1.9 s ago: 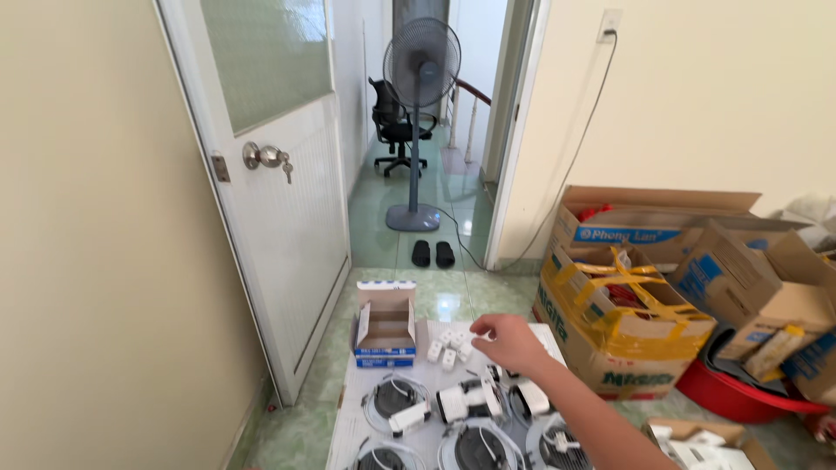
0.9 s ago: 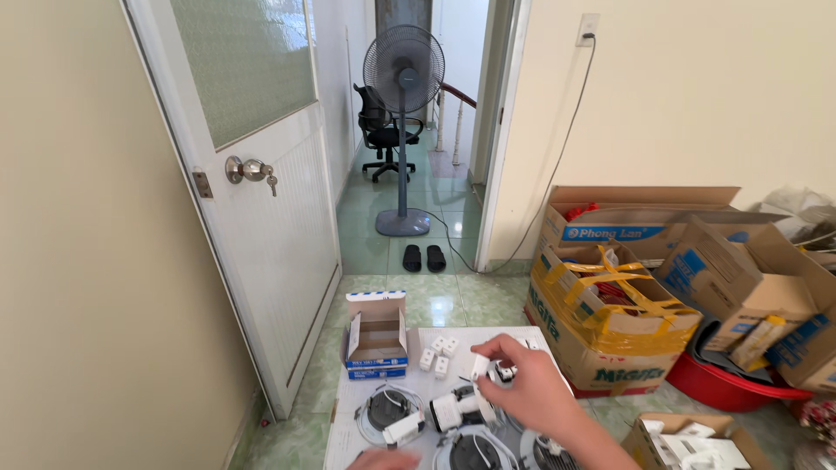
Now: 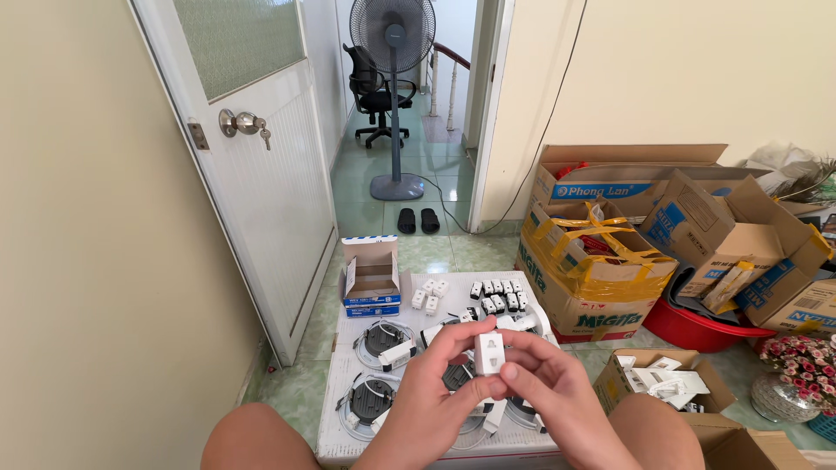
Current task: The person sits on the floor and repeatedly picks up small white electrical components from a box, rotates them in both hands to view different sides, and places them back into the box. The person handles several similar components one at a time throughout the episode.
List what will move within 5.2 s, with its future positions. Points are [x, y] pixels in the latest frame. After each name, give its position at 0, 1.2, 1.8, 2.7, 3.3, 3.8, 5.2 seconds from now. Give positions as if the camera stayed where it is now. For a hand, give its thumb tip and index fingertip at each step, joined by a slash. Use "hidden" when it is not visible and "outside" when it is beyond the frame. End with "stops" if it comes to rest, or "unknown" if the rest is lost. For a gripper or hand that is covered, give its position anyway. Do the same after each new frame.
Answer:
left hand: [503, 381]/[498, 325] [493, 363]/[489, 333] [497, 372]/[499, 337] [498, 376]/[490, 332] [500, 371]/[486, 327] [499, 370]/[490, 333] [499, 363]/[495, 325]
right hand: [505, 368]/[495, 337] [498, 372]/[501, 340] [506, 358]/[496, 359] [512, 367]/[501, 339] [503, 369]/[496, 348] [510, 371]/[505, 341] [497, 376]/[502, 327]

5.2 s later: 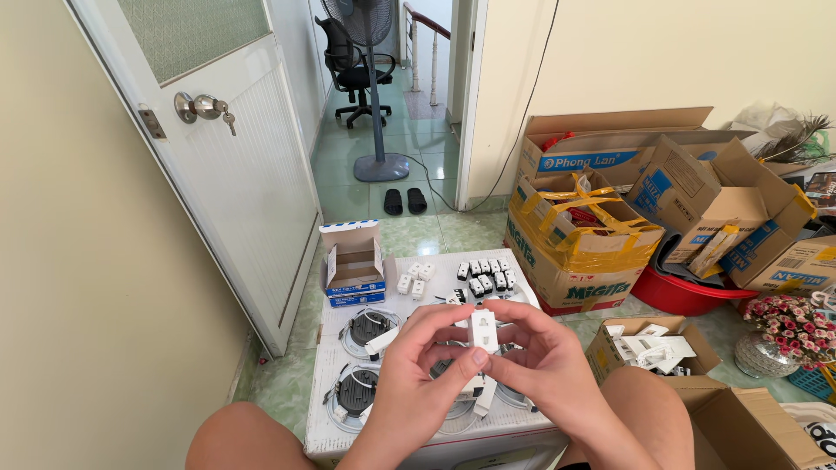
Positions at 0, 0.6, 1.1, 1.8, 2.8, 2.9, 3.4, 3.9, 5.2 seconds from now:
white socket module: [483, 330] [474, 341] [479, 346] [482, 347] [472, 344] [471, 343] [470, 343] [472, 345] [382, 288]
left hand: [482, 350]/[477, 309] [486, 357]/[469, 324] [475, 352]/[474, 327] [470, 351]/[472, 334] [473, 353]/[465, 332] [480, 357]/[466, 335] [464, 347]/[464, 330] [460, 347]/[462, 329] [343, 273]/[328, 264]
right hand: [483, 360]/[486, 309] [479, 367]/[482, 325] [474, 376]/[480, 325] [473, 374]/[481, 330] [471, 371]/[475, 325] [474, 370]/[473, 327] [474, 373]/[480, 323] [471, 373]/[475, 327] [380, 301]/[377, 269]

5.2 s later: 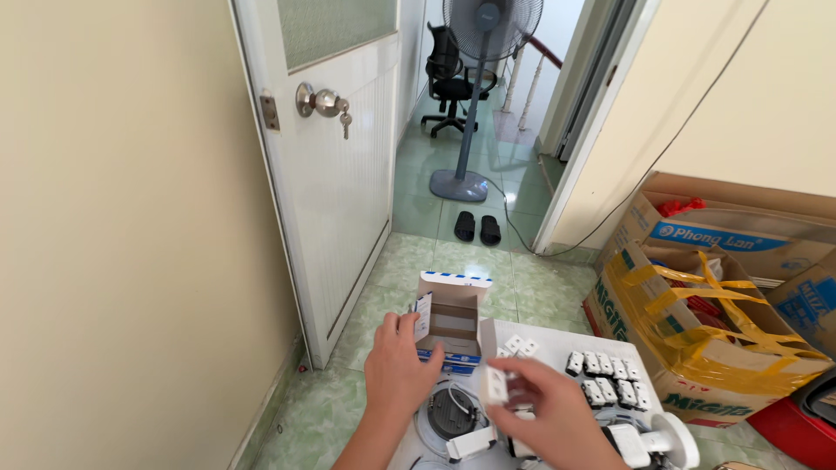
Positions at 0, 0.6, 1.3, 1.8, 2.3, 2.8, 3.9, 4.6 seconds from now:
white socket module: [494, 386] [429, 312] hidden hidden hidden hidden hidden hidden
white socket module: [528, 349] [528, 349] [528, 349] [529, 350] [569, 415] outside outside outside
left hand: [439, 342]/[422, 322] [407, 345]/[404, 347] [415, 346]/[406, 340] [424, 381]/[414, 392] [523, 460]/[519, 441] outside outside outside
right hand: [489, 407]/[490, 356] [435, 327]/[429, 306] [464, 310]/[452, 313] [515, 358]/[533, 345] [569, 440]/[563, 394] outside outside outside

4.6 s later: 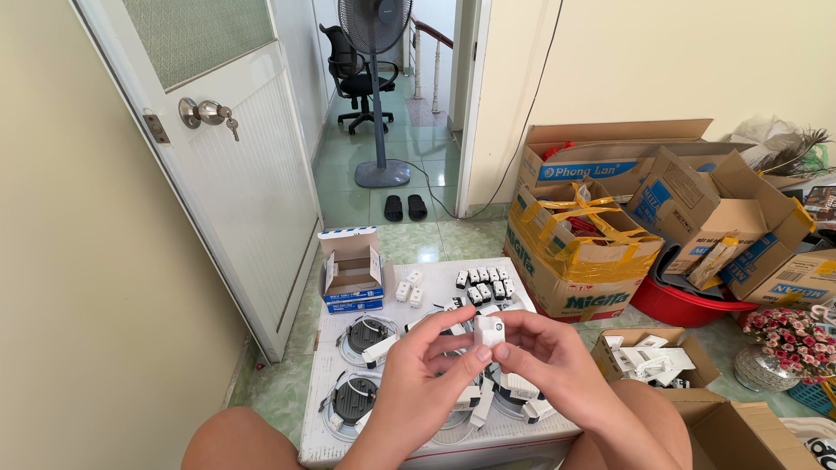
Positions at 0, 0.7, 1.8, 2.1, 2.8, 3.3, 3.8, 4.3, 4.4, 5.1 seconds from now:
left hand: [490, 351]/[478, 313] [490, 357]/[479, 314] [494, 357]/[484, 317] [497, 363]/[490, 320] [490, 347]/[480, 311] [491, 362]/[489, 316] [494, 364]/[479, 323] [482, 359]/[474, 323] [481, 359]/[474, 323] [479, 358]/[474, 331]
right hand: [494, 349]/[483, 325] [505, 342]/[489, 313] [501, 349]/[487, 328] [497, 341]/[487, 339] [491, 355]/[488, 317] [488, 366]/[489, 315] [491, 371]/[489, 323] [481, 372]/[487, 324] stops

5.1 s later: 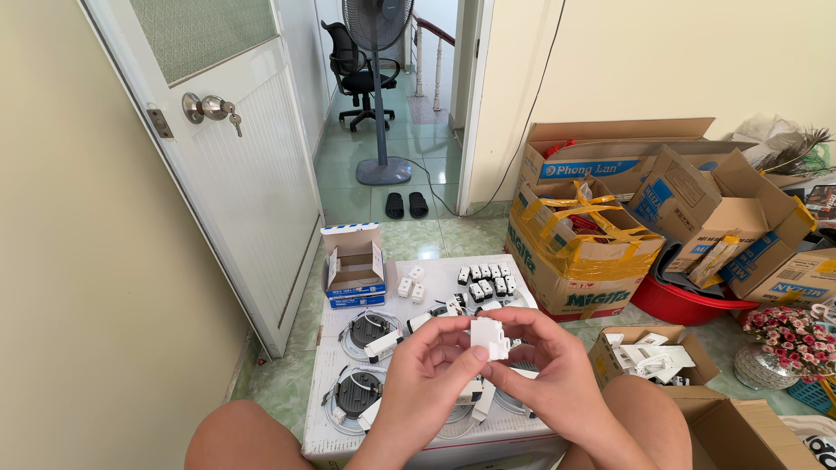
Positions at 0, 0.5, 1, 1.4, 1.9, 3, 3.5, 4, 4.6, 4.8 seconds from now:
white socket module: [489, 339] [488, 342] [486, 341] [487, 339] [487, 342] [413, 289] [344, 258] [343, 261] stops
left hand: [482, 353]/[477, 326] [491, 356]/[485, 326] [504, 362]/[484, 325] [493, 356]/[483, 325] [485, 350]/[474, 324] [395, 287]/[407, 282] [328, 285]/[323, 282] [327, 289]/[326, 294] [329, 293]/[317, 289] [327, 314]/[320, 310]
right hand: [483, 366]/[488, 320] [481, 369]/[484, 319] [492, 368]/[485, 319] [487, 366]/[487, 317] [481, 367]/[487, 319] [417, 309]/[416, 278] [349, 265]/[344, 258] [347, 276]/[347, 274] [417, 270]/[420, 264] [410, 276]/[416, 268]

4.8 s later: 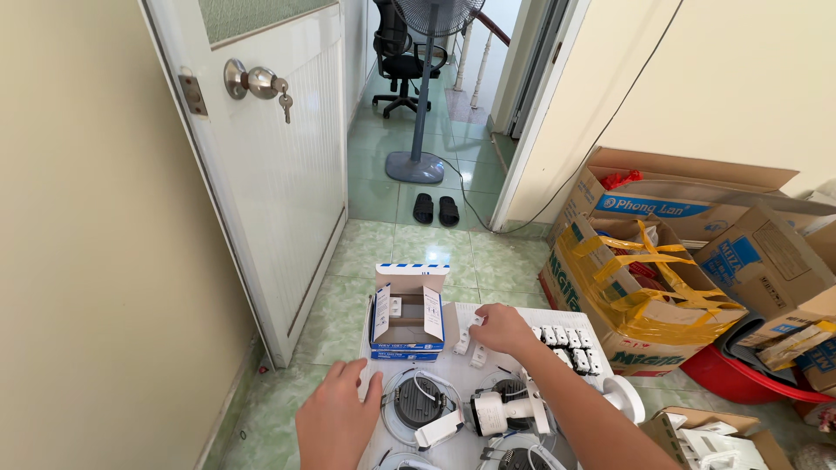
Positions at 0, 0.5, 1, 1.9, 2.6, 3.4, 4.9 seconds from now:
white socket module: [475, 321] [469, 337] [478, 329] outside outside outside outside
left hand: [375, 376]/[364, 366] [388, 414]/[386, 410] [393, 435]/[388, 428] outside outside outside outside
right hand: [473, 329]/[476, 316] [474, 343]/[471, 325] [482, 335]/[478, 326] outside outside outside outside

